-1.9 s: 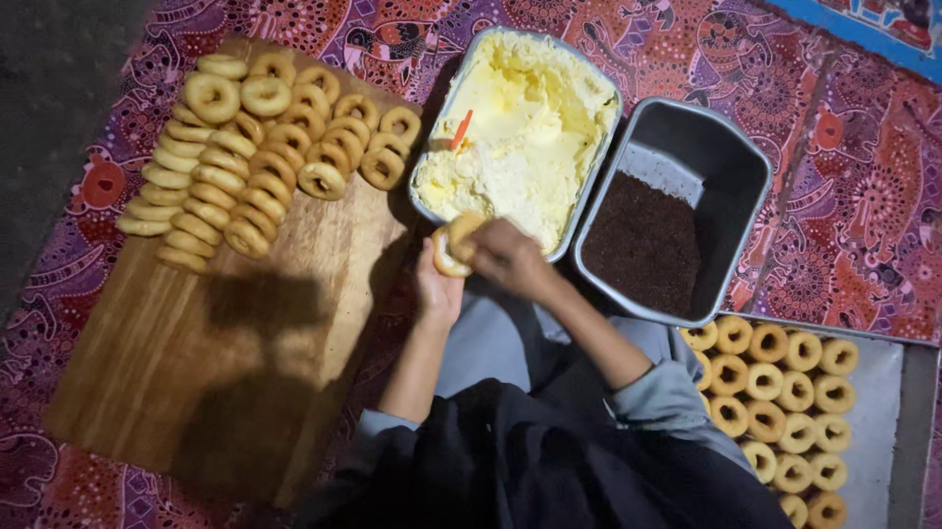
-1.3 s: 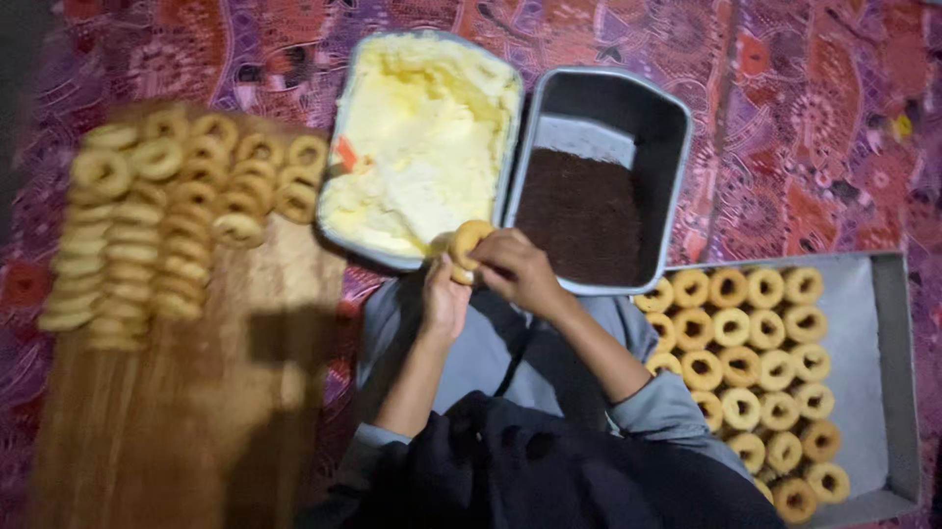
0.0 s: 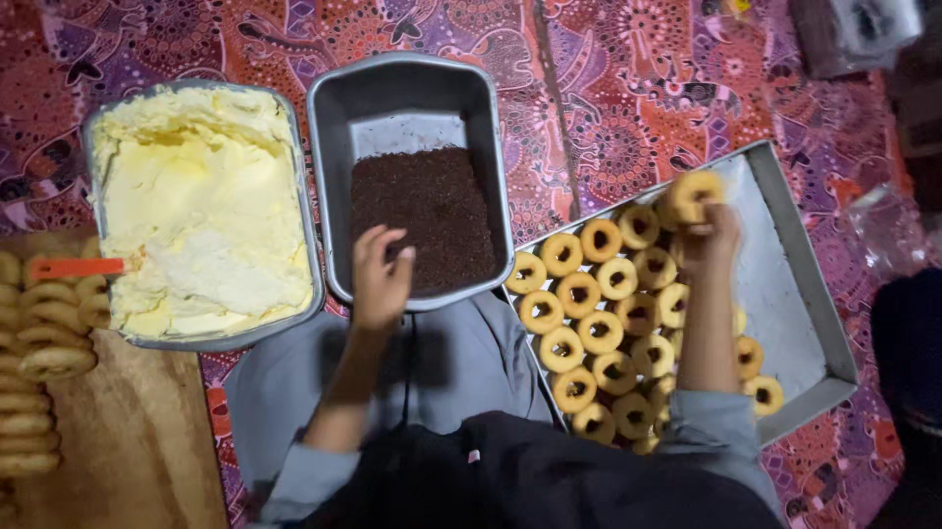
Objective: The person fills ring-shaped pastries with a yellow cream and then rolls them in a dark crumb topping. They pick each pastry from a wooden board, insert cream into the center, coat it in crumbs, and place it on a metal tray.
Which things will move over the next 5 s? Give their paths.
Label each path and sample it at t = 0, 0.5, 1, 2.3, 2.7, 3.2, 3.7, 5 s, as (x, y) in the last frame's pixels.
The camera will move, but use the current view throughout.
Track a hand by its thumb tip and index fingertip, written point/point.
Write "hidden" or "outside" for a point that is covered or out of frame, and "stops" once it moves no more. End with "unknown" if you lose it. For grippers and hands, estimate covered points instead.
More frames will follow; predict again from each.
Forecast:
golden ring pastry: (698, 194) (711, 200) (682, 207) stops
pale golden ring pastry: outside outside outside (164, 321) (119, 404) (157, 332) (380, 251) (711, 222)
pale golden ring pastry: outside outside outside (148, 431) (155, 416) (161, 414) (248, 355) (691, 240)
left hand: (409, 249)/(400, 232) (156, 428)/(157, 425) outside (169, 392)/(195, 366) (167, 380)/(196, 349) (175, 392)/(201, 355) (269, 332)/(288, 307) (379, 277)/(368, 258)
right hand: (706, 203)/(698, 197) (703, 184)/(704, 186) (624, 204)/(640, 198) (195, 336)/(181, 316) (181, 392)/(148, 386) (199, 357)/(173, 344) (382, 263)/(382, 250) (714, 229)/(707, 222)

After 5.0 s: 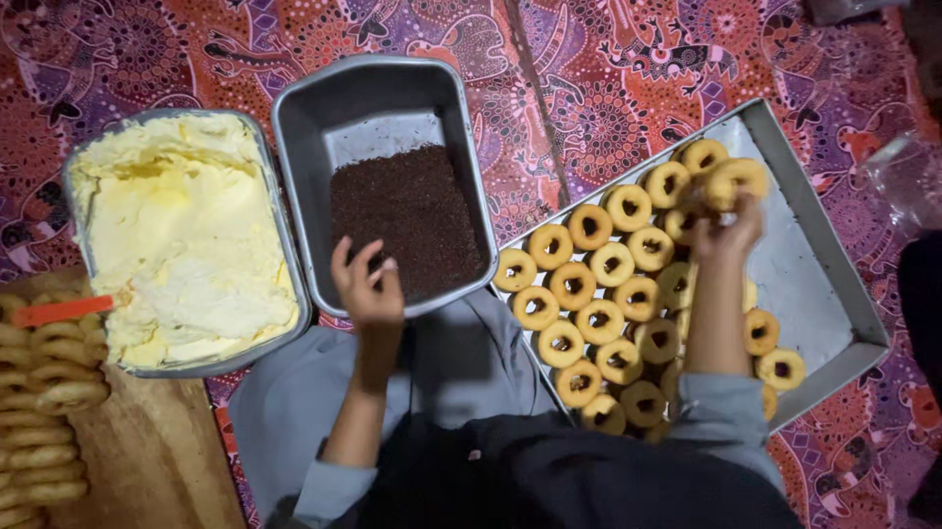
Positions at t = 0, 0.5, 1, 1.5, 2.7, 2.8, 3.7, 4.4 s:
pale golden ring pastry: (736, 182) (762, 155) (700, 186) stops
golden brown ring pastry: (53, 491) (53, 491) (53, 491) (62, 467) (178, 412) (172, 387) (150, 433) (393, 287)
golden brown ring pastry: (47, 472) (47, 472) (47, 472) hidden (235, 395) (235, 388) (224, 412) (338, 306)
left hand: (389, 260)/(377, 242) (251, 397)/(249, 388) (142, 475)/(103, 494) (75, 456)/(86, 473) (218, 383)/(238, 357) (219, 384)/(241, 357) (212, 406)/(227, 372) (328, 319)/(340, 303)
right hand: (740, 190)/(732, 183) (766, 138)/(761, 145) (716, 176)/(749, 179) (433, 277)/(438, 265) (230, 385)/(212, 375) (228, 380)/(208, 372) (217, 414)/(192, 407) (397, 274)/(403, 259)

